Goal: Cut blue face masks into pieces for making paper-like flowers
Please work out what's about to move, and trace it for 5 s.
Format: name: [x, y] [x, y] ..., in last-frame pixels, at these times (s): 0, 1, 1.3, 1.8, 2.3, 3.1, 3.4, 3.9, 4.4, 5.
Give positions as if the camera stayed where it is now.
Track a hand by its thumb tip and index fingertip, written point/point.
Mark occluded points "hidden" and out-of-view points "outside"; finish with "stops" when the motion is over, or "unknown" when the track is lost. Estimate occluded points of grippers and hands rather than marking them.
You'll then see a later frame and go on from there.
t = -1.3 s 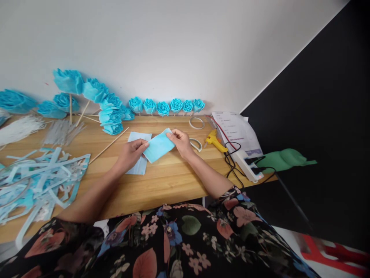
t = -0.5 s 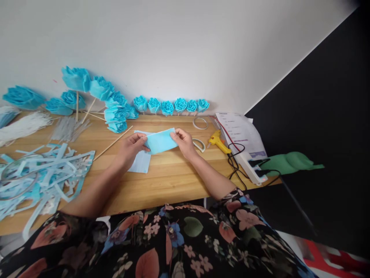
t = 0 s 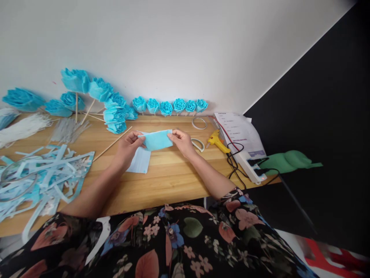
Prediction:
left hand: [147, 138]/[143, 138] [149, 138]/[147, 138] [149, 138]/[146, 140] [148, 137]/[145, 139] [147, 138]/[145, 140] [149, 138]/[148, 141] [150, 139]/[149, 141] [150, 139]/[149, 142] [157, 146]/[155, 137] [156, 144]/[150, 146]
right hand: [168, 134]/[170, 139] [167, 135]/[169, 140] [167, 135]/[168, 139] [166, 135]/[167, 138] [169, 133]/[168, 139] [169, 133]/[171, 140] [169, 133]/[171, 140] [169, 132]/[170, 139] [165, 136]/[165, 140] [160, 143]/[156, 139]

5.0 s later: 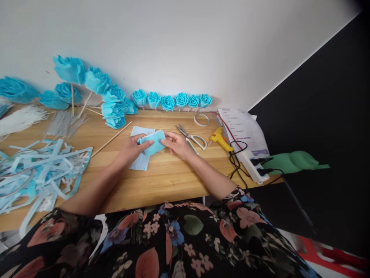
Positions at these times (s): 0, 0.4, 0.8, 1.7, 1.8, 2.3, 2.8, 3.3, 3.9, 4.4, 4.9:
left hand: [157, 141]/[151, 143] [158, 142]/[151, 145] [159, 144]/[152, 147] [147, 133]/[143, 135] [147, 133]/[144, 136] [147, 133]/[143, 135] [156, 140]/[152, 134] [155, 138]/[153, 140] [154, 139]/[152, 140] [148, 134]/[144, 139] [156, 145]/[157, 134]
right hand: [161, 140]/[157, 135] [163, 138]/[164, 143] [160, 142]/[161, 145] [168, 132]/[168, 135] [168, 131]/[168, 135] [168, 132]/[170, 137] [165, 135]/[165, 138] [163, 135]/[162, 138] [167, 132]/[167, 136] [170, 129]/[171, 135] [162, 141]/[157, 142]

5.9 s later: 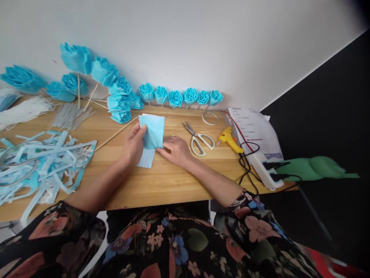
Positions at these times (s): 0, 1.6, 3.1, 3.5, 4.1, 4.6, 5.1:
blue face mask piece: [152, 131] [155, 135] [169, 137] [171, 136] [174, 138] [172, 137] [171, 138]
left hand: [149, 124]/[149, 129] [153, 128]/[149, 136] [162, 136]/[158, 143] [162, 136]/[160, 142] [167, 142]/[165, 147] [163, 137]/[162, 141] [166, 140]/[161, 138]
right hand: [156, 149]/[163, 152] [154, 155]/[165, 158] [181, 119]/[180, 126] [182, 121]/[180, 125] [181, 122]/[179, 127] [182, 121]/[179, 126] [179, 124]/[178, 130]

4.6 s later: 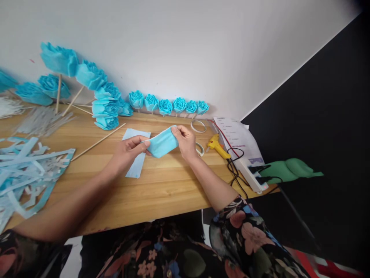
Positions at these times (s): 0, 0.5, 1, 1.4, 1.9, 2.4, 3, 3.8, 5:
blue face mask piece: [162, 143] [161, 144] [157, 150] [159, 151] [158, 150] [156, 155] [161, 148] [159, 144] [149, 125]
left hand: [153, 142]/[152, 147] [156, 146]/[151, 144] [156, 149]/[154, 153] [159, 154]/[147, 164] [158, 152]/[151, 160] [159, 156]/[153, 162] [158, 155]/[154, 160] [150, 142]/[150, 134] [145, 112]/[141, 125]
right hand: [172, 127]/[169, 133] [169, 130]/[168, 136] [162, 135]/[163, 142] [161, 136]/[161, 143] [162, 135]/[163, 141] [157, 139]/[159, 146] [165, 132]/[164, 138] [169, 130]/[168, 135] [149, 146]/[154, 148]

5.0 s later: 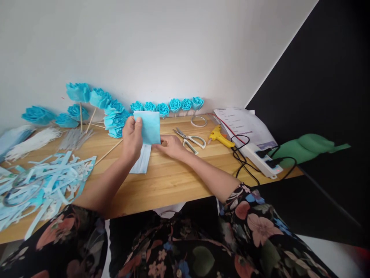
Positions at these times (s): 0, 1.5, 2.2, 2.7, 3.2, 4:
blue face mask piece: [148, 127] [158, 142] [161, 125] [159, 128] [161, 127] hidden
left hand: [140, 116]/[140, 128] [156, 129]/[155, 135] [152, 127]/[150, 127] [145, 127]/[146, 127] [151, 128]/[148, 119] unknown
right hand: [152, 145]/[157, 147] [161, 131]/[158, 133] [174, 121]/[172, 121] [175, 123]/[170, 125] [172, 122]/[171, 115] [158, 136]/[159, 117]

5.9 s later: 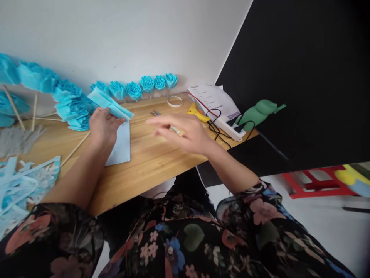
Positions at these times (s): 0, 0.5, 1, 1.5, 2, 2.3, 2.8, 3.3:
blue face mask piece: [110, 104] [105, 102] [94, 101] [86, 112] [86, 111] [93, 112] [102, 114] [99, 114]
white-handled scissors: [169, 127] [166, 123] [154, 117] [144, 131] [142, 130] stops
left hand: [109, 110]/[105, 112] [106, 107]/[101, 109] [98, 104]/[97, 103] [91, 109]/[92, 114] [91, 110]/[92, 115] [98, 111]/[99, 114] [107, 113]/[109, 115] [104, 112]/[107, 115]
right hand: [163, 133]/[150, 128] [168, 126]/[169, 119] [149, 110]/[141, 118] [140, 127]/[133, 135] [136, 126]/[131, 134] [136, 126]/[130, 133] stops

